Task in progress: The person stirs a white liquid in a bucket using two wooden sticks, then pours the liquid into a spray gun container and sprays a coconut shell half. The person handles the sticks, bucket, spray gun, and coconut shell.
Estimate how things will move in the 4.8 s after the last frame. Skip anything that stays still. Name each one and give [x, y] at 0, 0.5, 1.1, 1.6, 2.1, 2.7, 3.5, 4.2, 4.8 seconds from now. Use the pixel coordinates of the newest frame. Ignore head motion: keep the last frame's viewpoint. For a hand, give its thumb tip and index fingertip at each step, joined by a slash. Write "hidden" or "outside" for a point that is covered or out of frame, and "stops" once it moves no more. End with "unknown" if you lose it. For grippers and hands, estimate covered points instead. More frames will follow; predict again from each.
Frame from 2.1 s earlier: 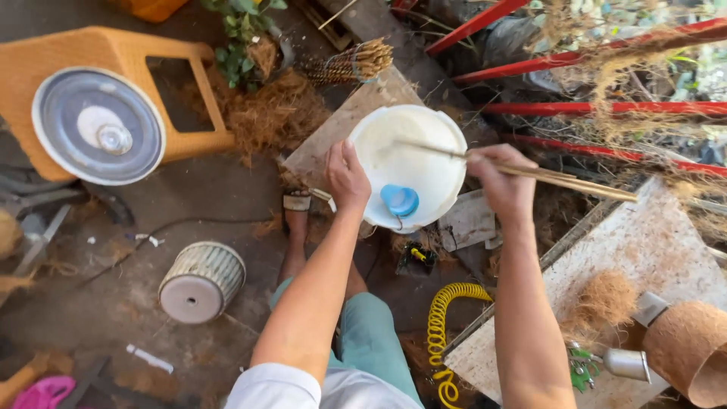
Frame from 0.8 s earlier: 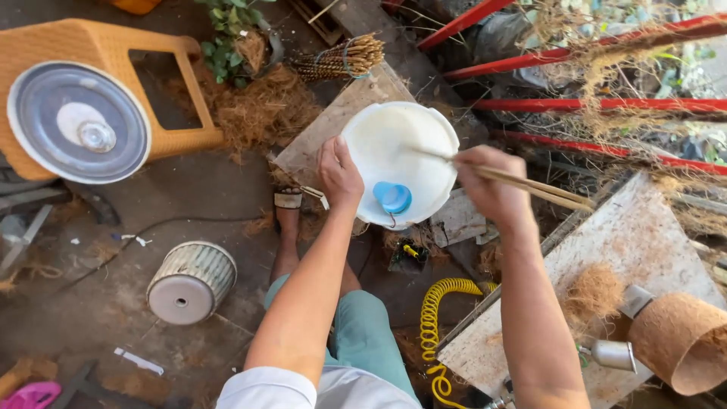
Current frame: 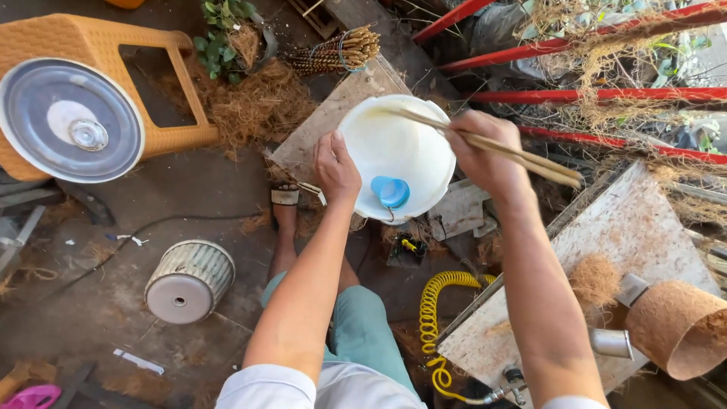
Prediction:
pair of long wooden sticks: [483, 144] [499, 149] [504, 146] [496, 155] [492, 157] [510, 154] [478, 161] [470, 179] [476, 154]
right hand: [449, 134]/[446, 131] [455, 145]/[453, 140] [454, 137]/[454, 132] [451, 145]/[451, 139] [448, 147]/[448, 141] [466, 139]/[468, 134] [435, 161]/[433, 155] [436, 180]/[432, 175] [429, 144]/[421, 143]

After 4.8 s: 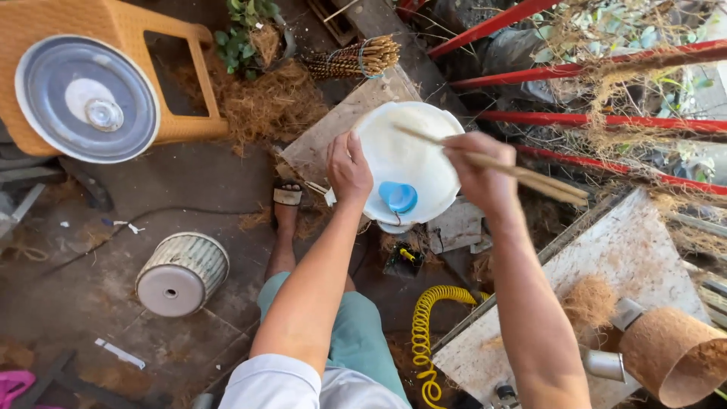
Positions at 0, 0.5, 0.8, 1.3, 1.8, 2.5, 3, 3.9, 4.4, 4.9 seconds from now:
pair of long wooden sticks: [492, 164] [481, 188] [457, 188] [511, 158] [484, 160] [577, 174] [494, 182] [485, 197] [468, 180] [497, 147]
right hand: [446, 151]/[439, 149] [442, 177]/[435, 178] [422, 183]/[418, 183] [469, 157]/[464, 157] [436, 154]/[430, 151] [639, 193]/[642, 177] [458, 166]/[456, 164] [443, 186]/[440, 185] [425, 168]/[422, 170] [448, 140]/[447, 137]

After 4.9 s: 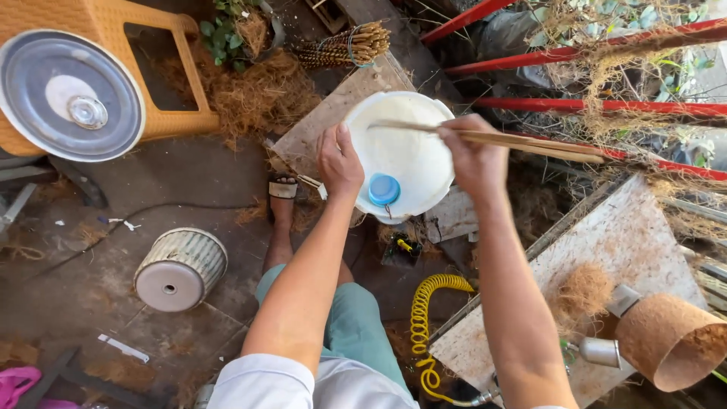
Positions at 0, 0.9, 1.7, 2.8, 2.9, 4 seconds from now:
pair of long wooden sticks: [488, 139] [511, 167] [505, 178] [491, 177] [508, 160] [511, 172]
right hand: [438, 132]/[437, 129] [467, 155]/[466, 154] [460, 169]/[462, 163] [452, 170]/[454, 164] [462, 142]/[466, 135] [469, 154]/[467, 148]

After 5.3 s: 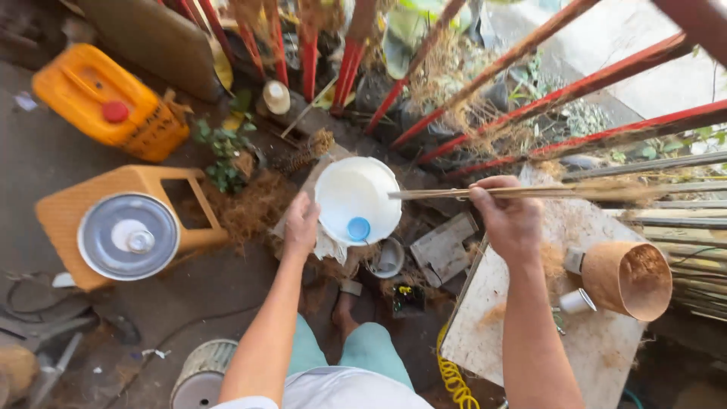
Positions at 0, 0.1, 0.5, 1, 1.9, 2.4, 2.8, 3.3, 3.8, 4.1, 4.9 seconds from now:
pair of long wooden sticks: [517, 193] [563, 169] [585, 123] [465, 76] [438, 28] outside [525, 8] [462, 51] outside outside outside
left hand: [318, 205]/[304, 194] [321, 204]/[309, 192] [394, 208]/[393, 172] [393, 184]/[403, 173] [452, 143]/[447, 131] [554, 96]/[552, 82] [591, 114]/[592, 104] [546, 124]/[544, 115] [528, 103]/[530, 80] [497, 7]/outside outside
right hand: [470, 192]/[475, 185] [490, 176]/[497, 170] [495, 159]/[490, 136] [434, 170]/[430, 158] [464, 149]/[467, 146] [568, 123]/[577, 106] [589, 125]/[607, 114] [540, 130]/[550, 122] [517, 119]/[538, 107] [497, 74]/[520, 54] outside

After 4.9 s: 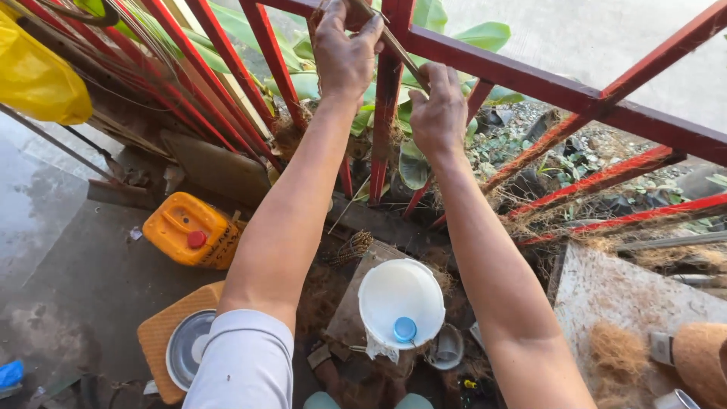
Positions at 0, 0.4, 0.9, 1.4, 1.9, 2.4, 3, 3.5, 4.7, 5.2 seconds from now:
pair of long wooden sticks: [381, 28] [378, 19] [357, 56] [321, 71] [331, 79] [366, 34] [375, 37] [382, 35] hidden hidden
green spray gun with metal cup: [672, 402] [672, 402] [672, 402] [672, 402] [672, 402] [672, 402] [672, 402] [672, 402] [672, 402] outside
left hand: [378, 18]/[370, 4] [376, 9]/[375, 4] [367, 58]/[367, 43] [339, 87]/[341, 76] [347, 98]/[347, 88] [370, 27]/[363, 16] [376, 17]/[369, 6] [385, 17]/[375, 7] [486, 366]/[494, 355] outside
right hand: [412, 90]/[420, 75] [416, 73]/[412, 77] [380, 55]/[382, 65] [342, 88]/[343, 101] [347, 101]/[354, 115] [431, 96]/[433, 85] [478, 196]/[478, 189] [466, 205]/[462, 200] [638, 377]/[610, 362] outside

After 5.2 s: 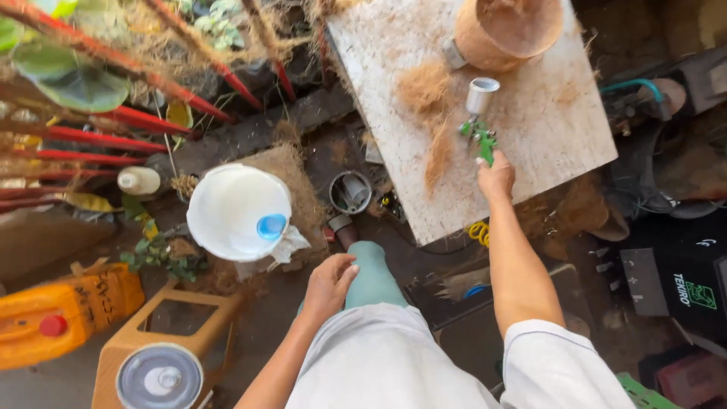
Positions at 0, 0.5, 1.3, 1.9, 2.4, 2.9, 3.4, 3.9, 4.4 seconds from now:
green spray gun with metal cup: [479, 128] [409, 250] [217, 371] [235, 351] [244, 325] [245, 313] [270, 305] [282, 305] [272, 304]
small blue plastic cup: [270, 226] [270, 226] [270, 226] [257, 236] [257, 236] [255, 237] [260, 229] [254, 230] [258, 216]
left hand: [357, 268]/[355, 259] [381, 327]/[361, 286] [230, 352]/[239, 351] [247, 329]/[251, 334] [255, 310]/[264, 310] [254, 300]/[250, 298] [280, 294]/[269, 291] [294, 294]/[280, 290] [283, 294]/[272, 290]
right hand: [481, 162]/[487, 157] [404, 263]/[410, 263] [275, 240]/[267, 236] [264, 251]/[269, 234] [271, 241]/[264, 236] [267, 243]/[263, 240] [271, 235]/[269, 233] [260, 241]/[262, 239] [253, 200]/[257, 202]

